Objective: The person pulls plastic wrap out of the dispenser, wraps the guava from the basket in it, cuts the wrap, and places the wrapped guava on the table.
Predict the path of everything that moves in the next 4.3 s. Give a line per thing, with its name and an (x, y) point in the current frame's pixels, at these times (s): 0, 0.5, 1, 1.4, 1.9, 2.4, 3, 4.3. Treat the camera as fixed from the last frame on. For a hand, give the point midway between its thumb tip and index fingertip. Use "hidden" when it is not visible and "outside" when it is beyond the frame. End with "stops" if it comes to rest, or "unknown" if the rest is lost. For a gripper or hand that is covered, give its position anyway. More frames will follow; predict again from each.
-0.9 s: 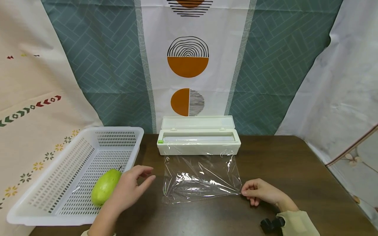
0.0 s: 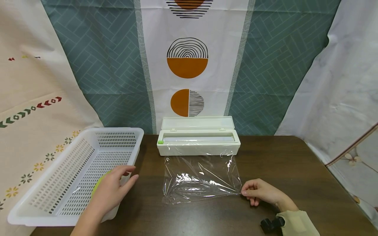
left hand: (134, 174) (128, 172) (122, 170) (114, 168) (108, 169) (108, 174) (107, 178) (107, 178)

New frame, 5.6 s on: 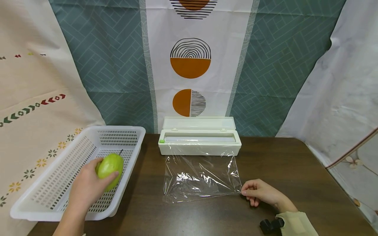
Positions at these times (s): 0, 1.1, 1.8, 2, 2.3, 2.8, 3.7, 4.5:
green guava: (109, 172) (112, 166) (123, 164) (126, 163) (131, 162) (140, 163) (156, 163) (167, 165)
left hand: (107, 166) (110, 162) (120, 160) (124, 160) (129, 159) (139, 160) (155, 161) (166, 165)

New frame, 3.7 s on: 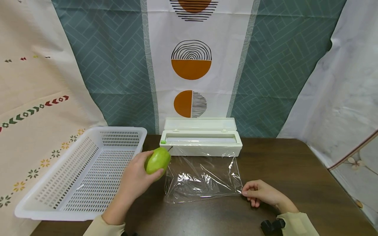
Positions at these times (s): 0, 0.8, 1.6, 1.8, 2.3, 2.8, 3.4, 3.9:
green guava: (157, 163) (168, 166) (181, 167) (185, 168) (190, 168) (196, 168) (202, 169) (207, 170)
left hand: (156, 161) (167, 165) (181, 167) (185, 168) (189, 168) (195, 169) (202, 170) (207, 171)

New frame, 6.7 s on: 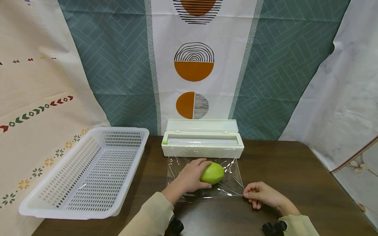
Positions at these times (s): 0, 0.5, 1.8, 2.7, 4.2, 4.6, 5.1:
sheet of clear plastic wrap: (205, 180) (205, 179) (205, 179) (206, 176) (206, 172) stops
right hand: (244, 198) (244, 198) (243, 198) (245, 195) (241, 176) (239, 174) (217, 175)

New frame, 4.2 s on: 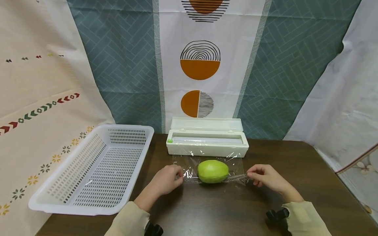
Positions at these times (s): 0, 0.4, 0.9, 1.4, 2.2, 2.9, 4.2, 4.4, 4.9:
left hand: (179, 180) (179, 179) (179, 179) (179, 179) (183, 173) (210, 168) (210, 160) (210, 160) (209, 156)
right hand: (246, 175) (244, 173) (222, 174) (213, 172) (212, 172) (211, 168) (212, 166) (209, 163) (209, 161)

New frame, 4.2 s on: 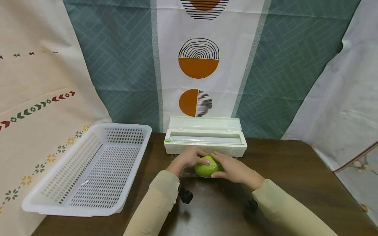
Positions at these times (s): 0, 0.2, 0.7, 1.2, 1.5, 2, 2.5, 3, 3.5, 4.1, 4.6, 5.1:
green guava: (209, 167) (208, 166) (209, 164) (210, 163) (210, 162) (210, 159) (208, 159) (208, 156) (210, 155) (211, 156) (210, 160) (209, 165)
sheet of clear plastic wrap: (208, 167) (208, 166) (208, 165) (210, 164) (210, 164) (209, 160) (208, 159) (207, 156) (209, 155) (209, 155) (209, 159) (209, 162)
left hand: (208, 160) (208, 160) (208, 156) (208, 164) (208, 164) (206, 163) (207, 159) (205, 152) (204, 156) (206, 156) (205, 162) (206, 167)
right hand: (210, 165) (207, 163) (207, 161) (207, 157) (211, 154) (212, 164) (211, 163) (209, 158) (208, 156) (208, 157) (207, 163) (207, 169)

